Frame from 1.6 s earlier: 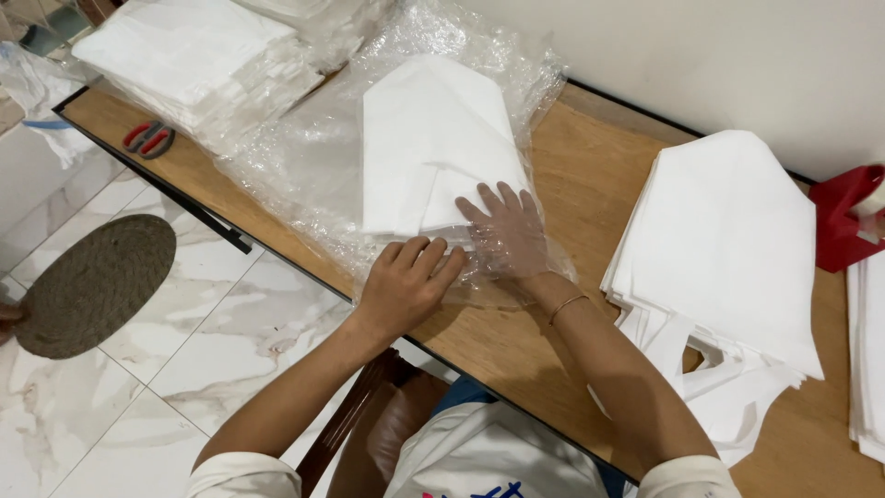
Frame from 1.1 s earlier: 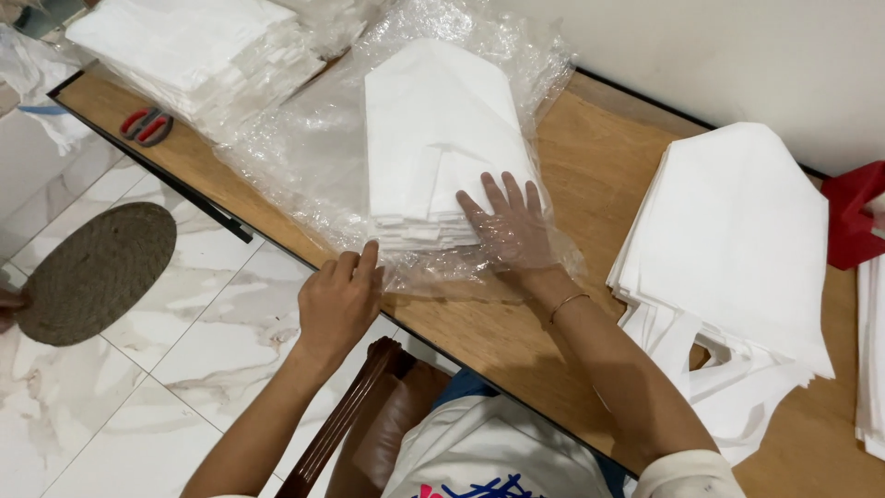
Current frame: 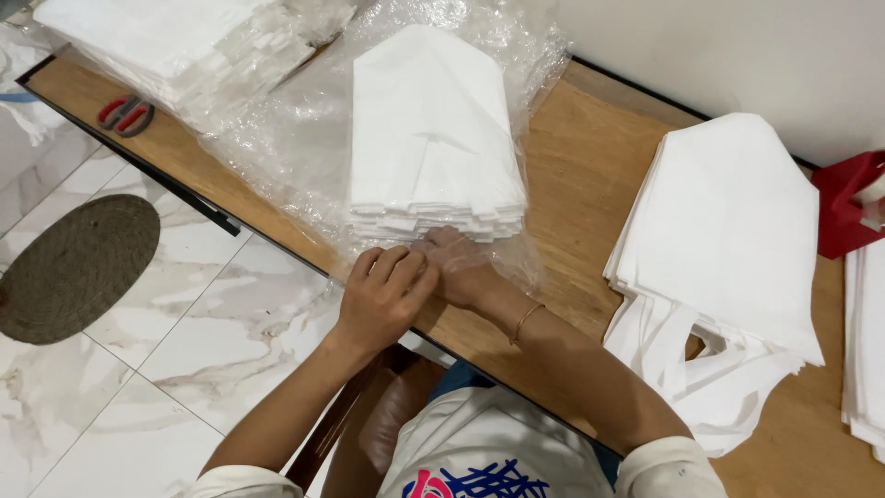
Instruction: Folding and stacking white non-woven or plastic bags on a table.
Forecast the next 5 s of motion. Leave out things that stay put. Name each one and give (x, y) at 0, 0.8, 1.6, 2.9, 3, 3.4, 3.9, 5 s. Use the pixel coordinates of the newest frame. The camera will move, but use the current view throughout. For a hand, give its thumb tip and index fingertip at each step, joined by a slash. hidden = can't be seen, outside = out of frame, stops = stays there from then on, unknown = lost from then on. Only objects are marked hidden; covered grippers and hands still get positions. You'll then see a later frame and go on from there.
bunch of white non-woven bags: (722, 235) (722, 235) (729, 241) (780, 288) (780, 285) (768, 236) outside (759, 240)
left hand: (429, 264)/(435, 266) (673, 403)/(688, 365) (660, 335)/(682, 288) (775, 317)/(820, 236) (768, 280)/(804, 235) (781, 272)/(779, 278) (789, 331)/outside (719, 321)/(776, 327)
right hand: (416, 283)/(423, 265) (593, 407)/(574, 375) (790, 339)/(787, 317) outside outside (829, 350)/(857, 337) (867, 343)/outside (861, 343)/outside

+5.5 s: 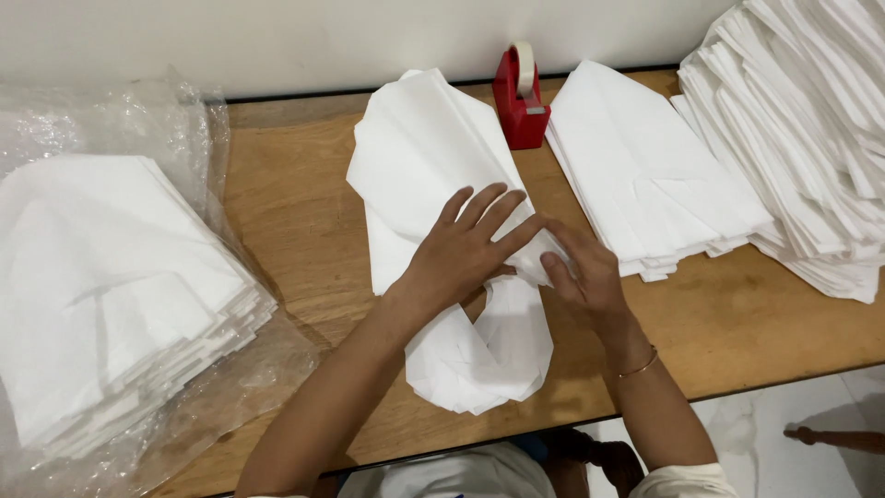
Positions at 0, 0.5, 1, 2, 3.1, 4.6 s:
bunch of white non-woven bags: (445, 173) (454, 182) (433, 201) (436, 238) (388, 217) (227, 415)
left hand: (506, 268)/(543, 220) (517, 248)/(527, 209) (517, 235)/(506, 213) (491, 231)/(495, 232) (332, 215)/(323, 207) (49, 371)/(52, 392)
right hand: (542, 255)/(542, 219) (563, 239)/(562, 226) (567, 236)/(569, 233) (555, 231)/(563, 215) (538, 245)/(511, 226) (348, 453)/(309, 391)

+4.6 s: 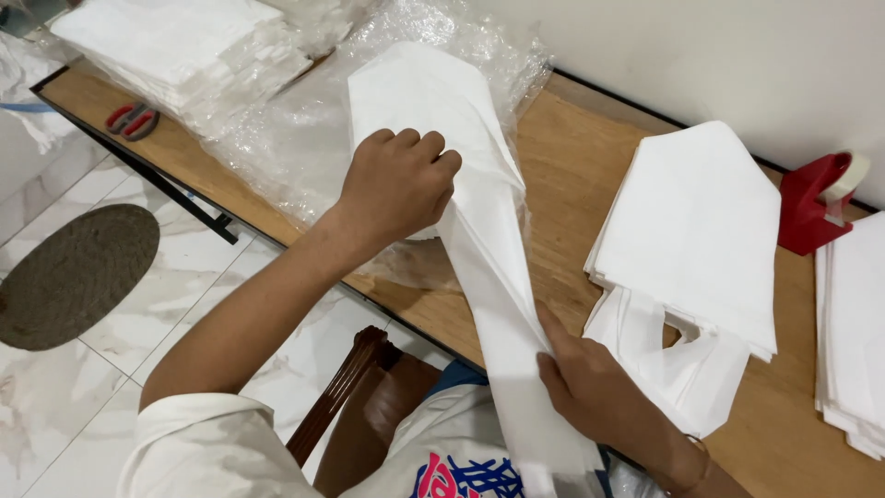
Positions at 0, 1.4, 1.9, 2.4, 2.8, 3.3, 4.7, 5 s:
bunch of white non-woven bags: (491, 270) (448, 237) (432, 186) (428, 147) (421, 133) (422, 133) (418, 127) (418, 127)
clear plastic packing bag: (436, 166) (431, 165) (431, 165) (431, 165) (429, 169) (427, 167) (421, 159) (419, 156)
left hand: (430, 168)/(427, 181) (436, 344)/(459, 319) (428, 278)/(443, 247) (436, 249)/(430, 234) (444, 256)/(448, 242) (342, 251)/(353, 234) (381, 245)/(387, 242) (395, 243)/(404, 239)
right hand: (540, 358)/(534, 297) (517, 235)/(527, 208) (470, 304)/(457, 272) (438, 269)/(433, 234) (442, 222)/(416, 190) (446, 239)/(426, 198) (402, 231)/(404, 217) (404, 258)/(398, 221)

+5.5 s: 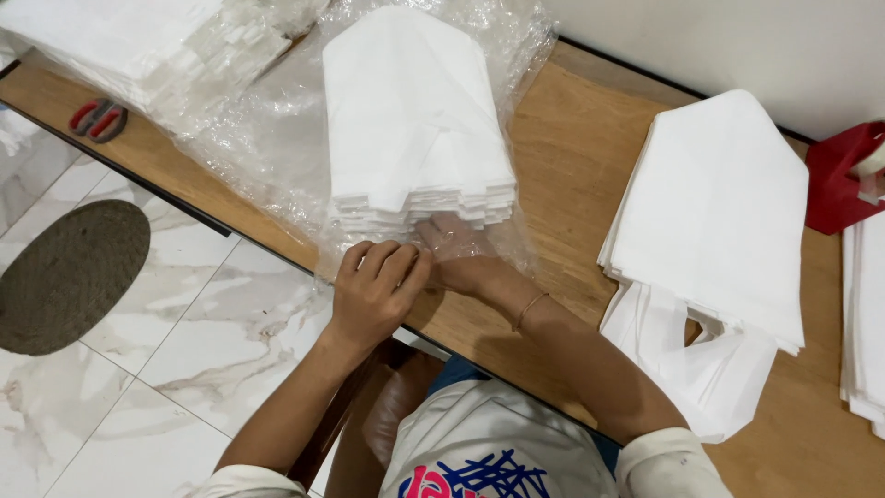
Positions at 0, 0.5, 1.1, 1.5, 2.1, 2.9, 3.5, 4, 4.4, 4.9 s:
bunch of white non-woven bags: (712, 219) (712, 219) (712, 219) (715, 218) (719, 215) (783, 247) (774, 241) (865, 156) (776, 194) (669, 220)
left hand: (423, 252)/(428, 256) (447, 256)/(447, 262) (698, 318)/(716, 271) (657, 303)/(657, 265) (647, 278)/(663, 270) (778, 212)/(818, 203) (763, 215)/(782, 209) (826, 299)/outside (762, 255)/(821, 246) (718, 306)/(750, 304)
right hand: (413, 280)/(421, 249) (445, 314)/(449, 299) (811, 296)/(827, 270) (768, 316)/(779, 293) (802, 325)/(782, 304) outside outside outside outside (828, 251)/(876, 237)

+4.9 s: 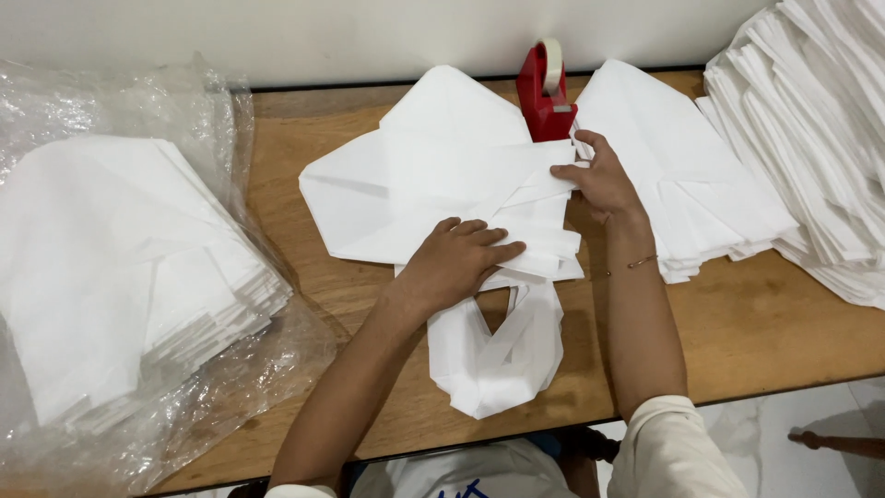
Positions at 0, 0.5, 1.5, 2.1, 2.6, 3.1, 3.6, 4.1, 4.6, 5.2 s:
bunch of white non-woven bags: (442, 201) (443, 193) (422, 211) (457, 216) (427, 224) (430, 224) (451, 216) (444, 202) (382, 218) (359, 314)
left hand: (497, 267)/(520, 248) (499, 249)/(514, 197) (501, 252)/(508, 189) (458, 227)/(452, 201) (435, 212)/(444, 211) (449, 227)/(453, 220) (426, 224)/(421, 217) (378, 203)/(393, 188) (325, 211)/(343, 204) (255, 431)/(156, 418)
right hand: (553, 166)/(580, 134) (550, 194)/(545, 125) (524, 258)/(507, 220) (556, 209)/(556, 198) (531, 229)/(548, 176) (533, 224)/(519, 213) (570, 212)/(565, 203) (576, 210)/(576, 206) (518, 263)/(502, 224) (444, 316)/(441, 304)

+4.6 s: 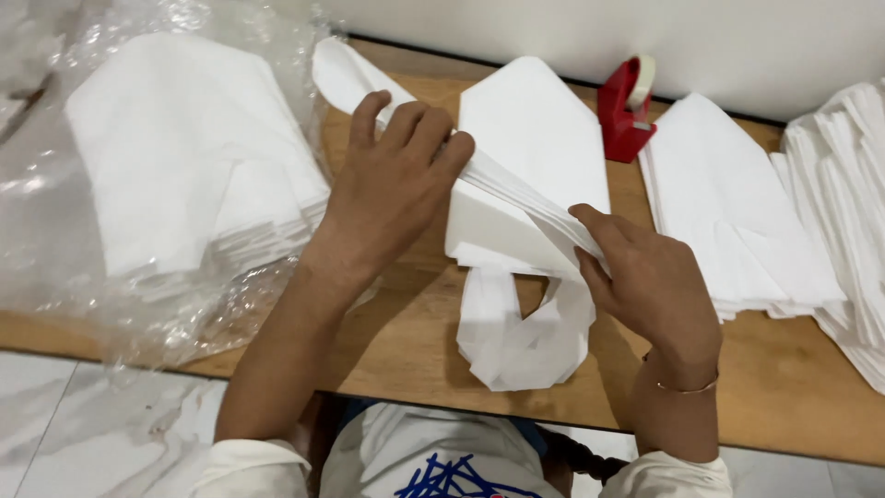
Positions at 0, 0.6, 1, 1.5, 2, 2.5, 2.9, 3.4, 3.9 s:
bunch of white non-woven bags: (477, 173) (434, 251) (420, 310) (416, 322) (385, 363) (308, 307) (258, 288) (296, 288) (305, 294)
clear plastic packing bag: (207, 187) (207, 187) (207, 187) (218, 175) (194, 188) (187, 189) (179, 189) stops
left hand: (428, 152)/(449, 149) (293, 343)/(234, 295) (219, 277)/(195, 228) (243, 232)/(220, 199) (208, 202)/(206, 208) (212, 203)/(214, 202) (285, 330)/(247, 271) (244, 307)/(183, 260) (183, 311)/(182, 297)
right hand: (581, 253)/(576, 213) (503, 282)/(500, 271) (448, 318)/(433, 300) (450, 338)/(456, 340) (424, 375)/(407, 366) (318, 298)/(305, 263) (246, 291)/(254, 242) (339, 241)/(338, 243) (371, 282)/(370, 278)

